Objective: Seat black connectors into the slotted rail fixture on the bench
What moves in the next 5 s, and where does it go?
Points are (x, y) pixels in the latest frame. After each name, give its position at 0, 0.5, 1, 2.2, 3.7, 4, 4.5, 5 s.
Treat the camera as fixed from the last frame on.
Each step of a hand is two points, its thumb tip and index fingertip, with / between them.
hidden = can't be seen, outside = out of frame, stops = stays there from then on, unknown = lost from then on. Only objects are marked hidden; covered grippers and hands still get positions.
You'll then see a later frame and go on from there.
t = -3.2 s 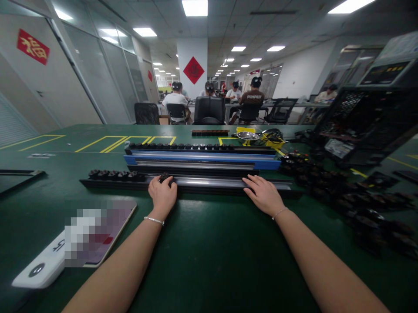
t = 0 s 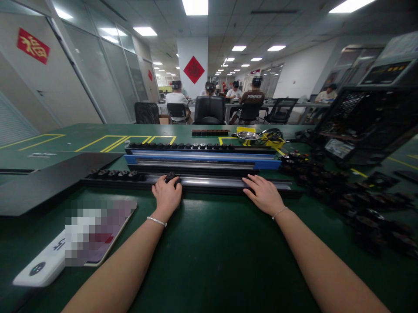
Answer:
left hand: (177, 184)/(177, 178) (178, 184)/(177, 179) (179, 184)/(178, 179) (181, 185)/(180, 179) (184, 186)/(183, 179) (185, 186)/(183, 179) unknown

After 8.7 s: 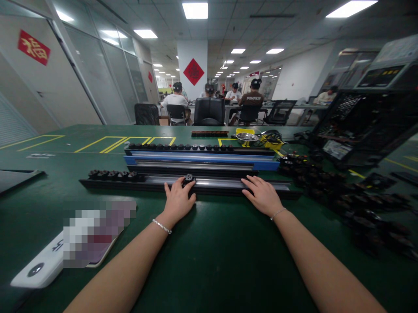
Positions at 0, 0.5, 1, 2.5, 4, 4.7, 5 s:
small black connector: (189, 179) (191, 179) (192, 179) (198, 180) (202, 179) stops

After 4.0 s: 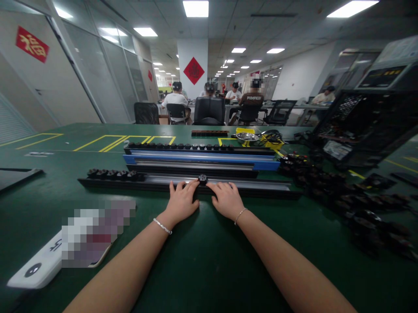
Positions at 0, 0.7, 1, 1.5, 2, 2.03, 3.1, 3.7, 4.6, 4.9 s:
small black connector: (202, 179) (205, 180) (205, 180) (206, 180) (208, 180) (208, 180) (209, 179) (211, 180) stops
right hand: (213, 196)/(207, 185) (215, 196)/(209, 185) (215, 196)/(209, 185) (216, 196)/(210, 185) (218, 195)/(211, 185) (218, 195)/(212, 185) (220, 194)/(213, 186) (222, 194)/(215, 186) stops

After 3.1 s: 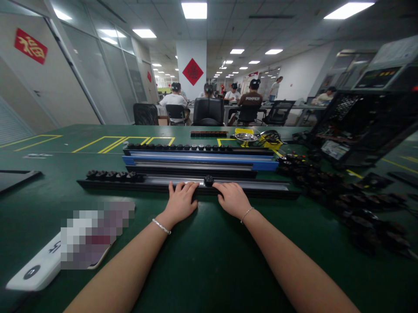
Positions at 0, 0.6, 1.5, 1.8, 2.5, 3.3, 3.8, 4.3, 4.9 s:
small black connector: (208, 180) (210, 180) (212, 180) (212, 180) (213, 180) (215, 180) (218, 180) stops
right hand: (219, 195)/(213, 186) (221, 194)/(214, 186) (223, 194)/(216, 186) (224, 194)/(216, 186) (223, 194)/(217, 186) (225, 194)/(219, 187) (227, 194)/(221, 187) (229, 193)/(222, 187) (230, 192)/(225, 188)

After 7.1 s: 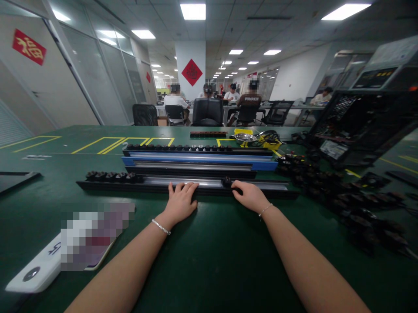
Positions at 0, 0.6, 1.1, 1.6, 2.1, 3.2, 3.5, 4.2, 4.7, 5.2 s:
small black connector: (227, 181) (228, 181) (230, 182) (231, 182) (233, 182) (234, 181) (234, 181) (237, 182) (242, 182) (243, 182)
right hand: (235, 191)/(231, 190) (235, 191)/(233, 190) (236, 191)/(235, 191) (237, 191)/(237, 191) (238, 191)/(239, 191) (239, 189)/(240, 192) (239, 189)/(240, 192) (242, 188)/(244, 192) (237, 183)/(241, 178) (237, 183)/(240, 180)

